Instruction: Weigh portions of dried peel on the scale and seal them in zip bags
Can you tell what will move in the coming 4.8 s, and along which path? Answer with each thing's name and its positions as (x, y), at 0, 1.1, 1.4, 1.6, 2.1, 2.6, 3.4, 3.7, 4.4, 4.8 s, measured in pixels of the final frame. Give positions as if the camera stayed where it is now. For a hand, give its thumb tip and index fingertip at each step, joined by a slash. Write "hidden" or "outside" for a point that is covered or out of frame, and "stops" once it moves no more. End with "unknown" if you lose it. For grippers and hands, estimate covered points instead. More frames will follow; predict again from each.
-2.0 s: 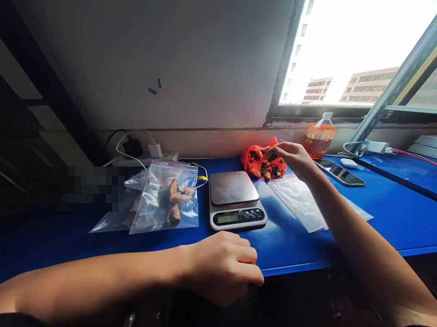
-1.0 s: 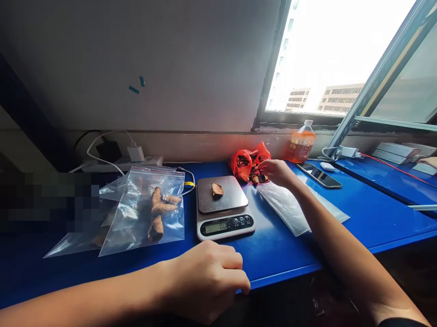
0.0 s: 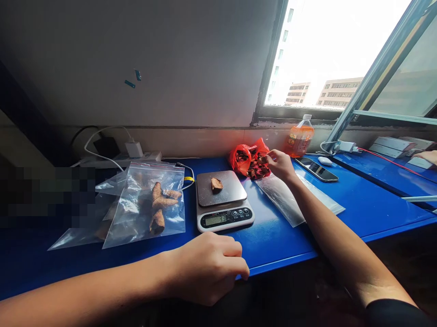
curled dark dried peel piece: (267, 160) (228, 186) stops
brown dried peel pieces: hidden hidden hidden hidden (258, 157) (240, 164) (227, 173) stops
right hand: (266, 158)/(264, 160) (249, 161)/(248, 164) (259, 166)/(256, 169) (255, 170)/(255, 173) (261, 160)/(255, 151) (252, 163)/(247, 160) (237, 174)/(231, 174) (240, 174)/(229, 171) (254, 173)/(255, 175) (257, 174)/(257, 171)

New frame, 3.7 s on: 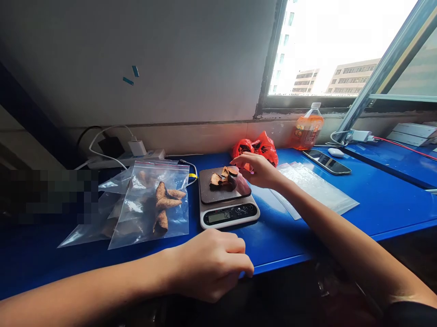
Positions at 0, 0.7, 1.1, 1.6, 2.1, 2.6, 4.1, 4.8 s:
clear zip bag with red seal: hidden hidden hidden hidden (293, 196) (289, 195) (243, 309) (226, 296)
left hand: (232, 270)/(247, 281) (233, 269)/(246, 280) (232, 270)/(245, 280) (232, 270)/(246, 279) (233, 268)/(246, 278) (233, 263)/(245, 273) (242, 280)/(241, 293) (225, 254)/(204, 261)
right hand: (242, 170)/(231, 167) (258, 168)/(258, 170) (260, 169)/(260, 167) (268, 159)/(264, 157) (270, 182)/(260, 180) (264, 179)/(254, 176) (265, 269)/(268, 284) (263, 275)/(255, 271)

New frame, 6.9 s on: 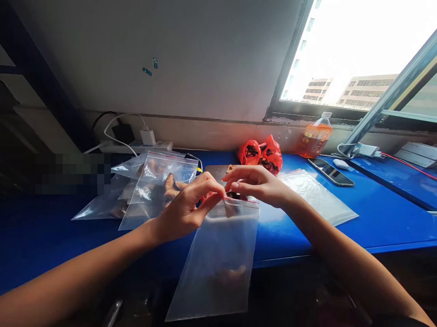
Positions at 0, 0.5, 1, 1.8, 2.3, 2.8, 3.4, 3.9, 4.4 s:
clear zip bag with red seal: (217, 259) (233, 260) (226, 253) (225, 212) (232, 226) (232, 254) (222, 235) (166, 176) (159, 167)
pale-faced dried peel piece: (230, 205) (238, 219) hidden hidden hidden hidden hidden hidden hidden
curled dark dried peel piece: (231, 275) (242, 282) (241, 276) (236, 244) (244, 256) (245, 286) (234, 265) (179, 200) hidden
brown dried peel pieces: (230, 169) (239, 173) (232, 202) (229, 208) (233, 219) (238, 237) (227, 221) (172, 183) hidden
left hand: (218, 195)/(224, 201) (222, 201)/(227, 208) (217, 189)/(221, 193) (204, 169)/(203, 162) (213, 179)/(207, 170) (226, 192)/(220, 196) (211, 176)/(210, 182) (147, 127)/(147, 129) (148, 136)/(152, 125)
right hand: (231, 184)/(224, 183) (232, 173)/(231, 173) (232, 184)/(228, 185) (247, 172)/(243, 161) (238, 180)/(232, 172) (229, 196)/(226, 197) (233, 186)/(232, 189) (266, 163)/(266, 166) (269, 167)/(262, 169)

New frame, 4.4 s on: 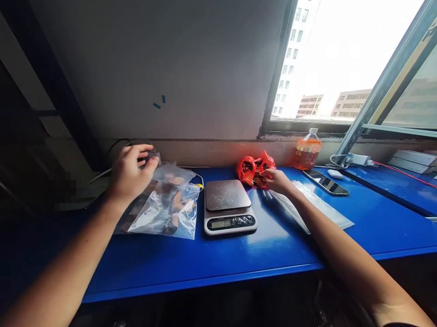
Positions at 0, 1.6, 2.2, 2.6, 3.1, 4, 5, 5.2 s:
clear zip bag with red seal: (166, 184) (165, 182) (176, 185) (183, 182) stops
pair of curled dried peel pieces: hidden (263, 175) (272, 165) (279, 158) (263, 160) (232, 185) (228, 192) (228, 192)
left hand: (158, 159)/(161, 149) (186, 203)/(192, 187) (190, 202)/(197, 191) (204, 206)/(210, 199) (263, 244)/(251, 226) (268, 317)/(267, 309) (270, 318)/(261, 311) (267, 317)/(266, 312)
right hand: (266, 180)/(260, 182) (253, 168)/(253, 167) unknown

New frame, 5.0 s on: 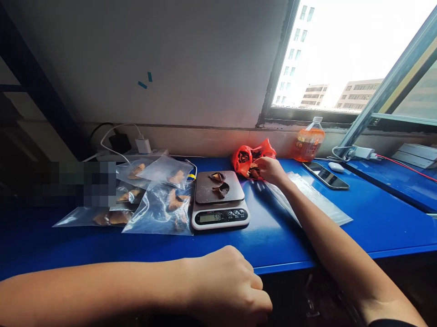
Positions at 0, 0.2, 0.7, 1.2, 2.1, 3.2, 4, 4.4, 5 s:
rounded dark dried peel piece: hidden (254, 165) (256, 155) (234, 177) stops
left hand: (254, 321)/(244, 315) (251, 319)/(250, 315) (253, 321)/(247, 315) (248, 310)/(254, 313) (252, 325)/(245, 319) (253, 323)/(247, 317) (249, 319)/(246, 314) stops
right hand: (260, 169)/(252, 167) (252, 170)/(246, 167) (255, 154)/(253, 157) (231, 175)/(239, 177) (254, 174)/(254, 173) (258, 163)/(257, 168) (247, 172)/(244, 172) (258, 157)/(258, 165) (264, 164)/(260, 158)

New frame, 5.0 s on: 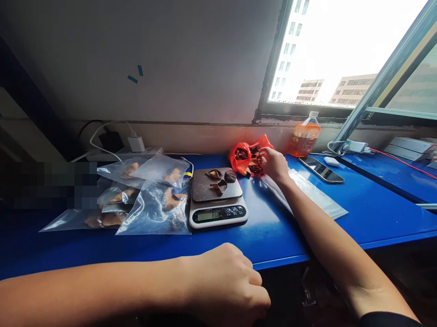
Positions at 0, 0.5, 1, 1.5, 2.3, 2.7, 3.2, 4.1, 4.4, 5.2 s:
small dried peel piece: hidden hidden (257, 163) (251, 171) (206, 187) (208, 188) stops
left hand: (252, 315)/(245, 309) (255, 314)/(246, 308) (252, 315)/(246, 308) (250, 313)/(244, 308) (250, 316)/(244, 309) (251, 314)/(242, 310) (250, 315)/(243, 310) (201, 195)/(200, 192) (205, 195)/(205, 191) (207, 186)/(202, 190)
right hand: (261, 159)/(258, 154) (258, 171)/(256, 172) (258, 162)/(257, 163) (254, 166)/(254, 170) (215, 184)/(205, 183) (278, 165)/(273, 164) (281, 179)/(276, 176) (276, 178)/(271, 178) (275, 177)/(269, 177) (271, 176)/(267, 177)

